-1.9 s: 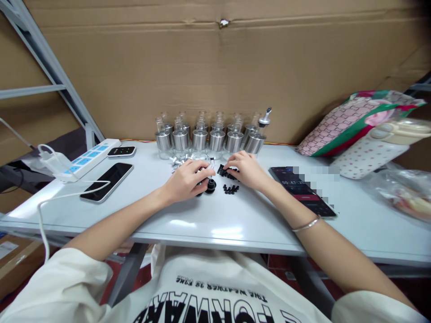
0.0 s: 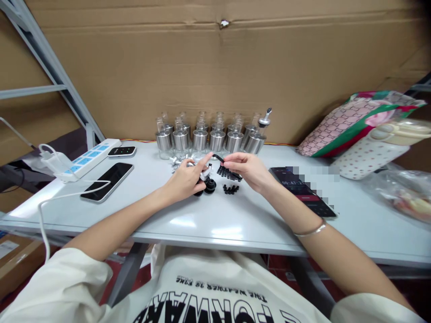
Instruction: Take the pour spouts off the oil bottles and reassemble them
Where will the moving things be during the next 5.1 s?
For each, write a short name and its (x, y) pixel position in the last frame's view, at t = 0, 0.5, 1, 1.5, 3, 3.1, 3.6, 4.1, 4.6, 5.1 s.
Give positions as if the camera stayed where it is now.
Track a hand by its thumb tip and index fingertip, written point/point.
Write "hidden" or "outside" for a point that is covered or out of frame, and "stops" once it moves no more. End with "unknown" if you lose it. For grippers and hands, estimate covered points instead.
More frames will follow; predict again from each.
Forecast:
silver pour spout with black stopper: (205, 174) (204, 172) (206, 174) (207, 175) (207, 182) (207, 183) (208, 183) (208, 181) (206, 178) (210, 177)
black spout lever cap: (218, 158) (215, 162) (214, 168) (214, 169) (217, 174) (217, 174) (218, 176) (217, 174) (214, 170) (220, 168)
left hand: (201, 179)/(215, 155) (201, 178)/(213, 156) (203, 180)/(214, 163) (203, 181)/(213, 165) (203, 189)/(218, 168) (203, 190)/(219, 169) (204, 191)/(220, 169) (204, 189)/(220, 166) (203, 186)/(217, 162) (205, 188)/(214, 176)
right hand: (221, 164)/(222, 162) (219, 169)/(220, 164) (215, 177)/(215, 176) (212, 178)/(215, 175) (218, 182)/(211, 179) (218, 183)/(211, 179) (216, 184)/(212, 177) (216, 181)/(212, 176) (212, 177)/(212, 176) (215, 175)/(214, 177)

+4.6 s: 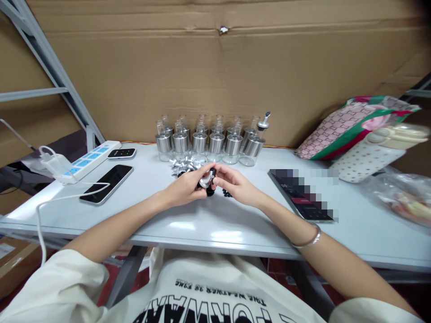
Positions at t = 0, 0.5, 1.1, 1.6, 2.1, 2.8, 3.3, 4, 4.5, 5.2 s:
silver pour spout with black stopper: (206, 180) (210, 180) (207, 180) (243, 135) (241, 143) (237, 165) (232, 136) (227, 160) (226, 180) (232, 176)
black spout lever cap: (213, 172) (219, 171) (214, 170) hidden hidden hidden hidden hidden hidden (238, 163)
glass oil bottle with steel sleeve: (233, 146) (233, 146) (233, 146) (233, 146) (235, 144) (221, 204) (216, 198) (220, 206) (221, 208) (223, 210)
left hand: (202, 188)/(217, 165) (205, 190)/(214, 178) (203, 188)/(208, 181) (205, 182)/(216, 169) (223, 217)/(234, 208) (230, 233)/(235, 210) (225, 223)/(229, 210) (227, 232)/(230, 215) unknown
right hand: (212, 179)/(212, 178) (215, 177)/(213, 180) (215, 170)/(210, 172) (233, 134)/(235, 131) (237, 128)/(241, 125) (222, 177)/(229, 178) (225, 92)/(230, 121) (248, 120)/(228, 158) (244, 156)/(233, 186) (222, 196)/(230, 167)

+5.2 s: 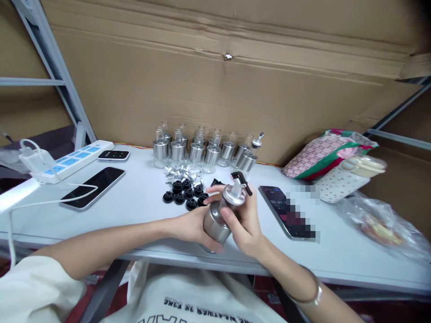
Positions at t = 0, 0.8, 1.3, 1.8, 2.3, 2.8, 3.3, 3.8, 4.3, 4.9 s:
silver pour spout with black stopper: (234, 193) (239, 138) stops
black spout lever cap: (242, 181) (243, 131) (240, 132) stops
glass oil bottle with steel sleeve: (218, 223) (228, 158) stops
silver pour spout: hidden hidden hidden hidden hidden (205, 181) (208, 183) (206, 181) (212, 175) (212, 188)
left hand: (224, 255)/(233, 222) (222, 234)/(226, 216) (222, 233)/(226, 226) (193, 180)/(197, 181) (201, 192)/(204, 187) (206, 201)/(207, 200) (206, 199)/(208, 197) (199, 185)/(200, 186) (203, 187)/(209, 178) (210, 198)/(219, 191)
right hand: (221, 211)/(232, 183) (232, 143)/(235, 135) (235, 155)/(243, 141) (234, 182)/(235, 187) (232, 180)/(235, 185) (212, 187)/(206, 190) (209, 190)/(206, 192) (207, 191)/(205, 191) (220, 174)/(213, 182) (213, 182)/(218, 198)

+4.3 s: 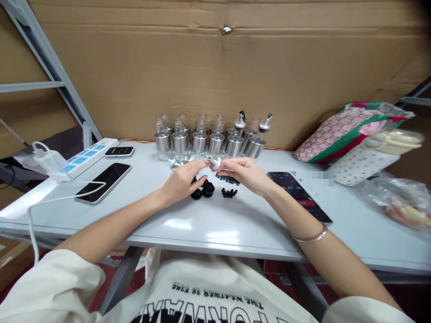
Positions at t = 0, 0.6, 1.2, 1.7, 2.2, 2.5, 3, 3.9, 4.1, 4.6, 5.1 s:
silver pour spout: (214, 163) (214, 176) (215, 177) (212, 177) (214, 175) (214, 175) (214, 175) (216, 176) (216, 176) (217, 177) (216, 183)
left hand: (206, 176)/(212, 167) (213, 186)/(222, 178) (214, 190)/(219, 181) (209, 182)/(217, 177) (213, 190)/(218, 182) (212, 189)/(218, 181) (212, 188)/(218, 180) (212, 189)/(220, 182) (213, 190)/(220, 183) (211, 190)/(222, 182) (215, 199)/(219, 192)
right hand: (223, 162)/(216, 170) (215, 169)/(221, 186) (223, 162)/(224, 169) (237, 179)/(235, 181) (222, 187)/(220, 191) (223, 186)/(220, 191) (223, 186)/(221, 189) (221, 174)/(221, 169) (222, 175)/(220, 168) (222, 174)/(223, 172) (220, 180)/(221, 176)

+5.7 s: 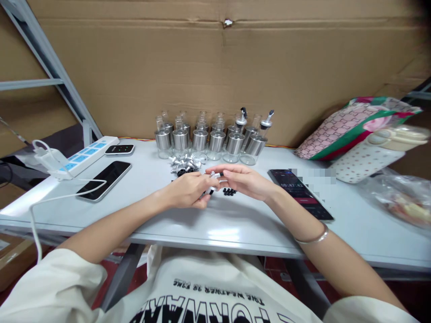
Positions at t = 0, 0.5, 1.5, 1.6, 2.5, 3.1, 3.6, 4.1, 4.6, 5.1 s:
silver pour spout: (214, 182) (215, 182) (210, 178) (210, 178) (212, 177) (209, 177) (221, 168) (222, 168) (221, 160) (226, 155)
black ribbed stopper: hidden hidden hidden hidden hidden hidden (205, 183) (208, 170) (214, 176) (213, 173)
left hand: (205, 191)/(217, 190) (206, 194)/(219, 191) (202, 185)/(212, 185) (202, 185)/(212, 186) (202, 184)/(213, 184) (203, 180)/(211, 173) (211, 189)/(210, 187) (207, 175)/(209, 172) (211, 175)/(209, 174) (209, 178)/(214, 173)
right hand: (222, 175)/(208, 172) (223, 177)/(212, 177) (217, 173)/(215, 173) (217, 174)/(215, 174) (213, 179)/(215, 183) (214, 172)/(210, 172) (222, 157)/(227, 166) (221, 159)/(225, 166) (225, 160)/(225, 159) (230, 155)/(230, 156)

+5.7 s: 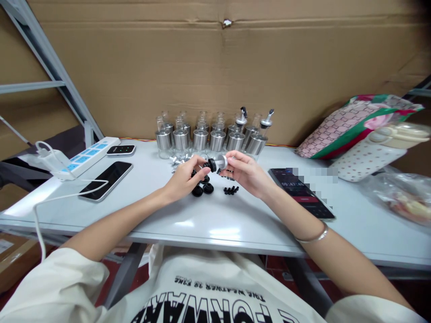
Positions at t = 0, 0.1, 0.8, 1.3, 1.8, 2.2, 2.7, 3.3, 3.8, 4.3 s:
silver pour spout: (222, 162) (219, 163) (221, 170) (220, 174) (220, 176) (219, 169) hidden hidden hidden hidden
black ribbed stopper: (211, 165) (211, 164) (214, 170) (214, 174) (214, 178) (217, 178) (211, 171) (212, 173) (213, 172) (210, 178)
left hand: (209, 168)/(206, 167) (209, 168)/(206, 167) (210, 174)/(209, 173) (214, 181)/(210, 177) (214, 185)/(212, 178) (211, 184)/(209, 186) (212, 178)/(206, 167) (209, 179)/(209, 164) (212, 179)/(208, 171) (209, 184)/(202, 187)
right hand: (226, 159)/(226, 160) (225, 162)/(224, 161) (223, 173)/(224, 169) (222, 176)/(221, 172) (220, 172)/(220, 171) (221, 168)/(218, 159) (215, 176)/(211, 166) (213, 177)/(211, 169) (213, 179)/(212, 168) (216, 184)/(211, 174)

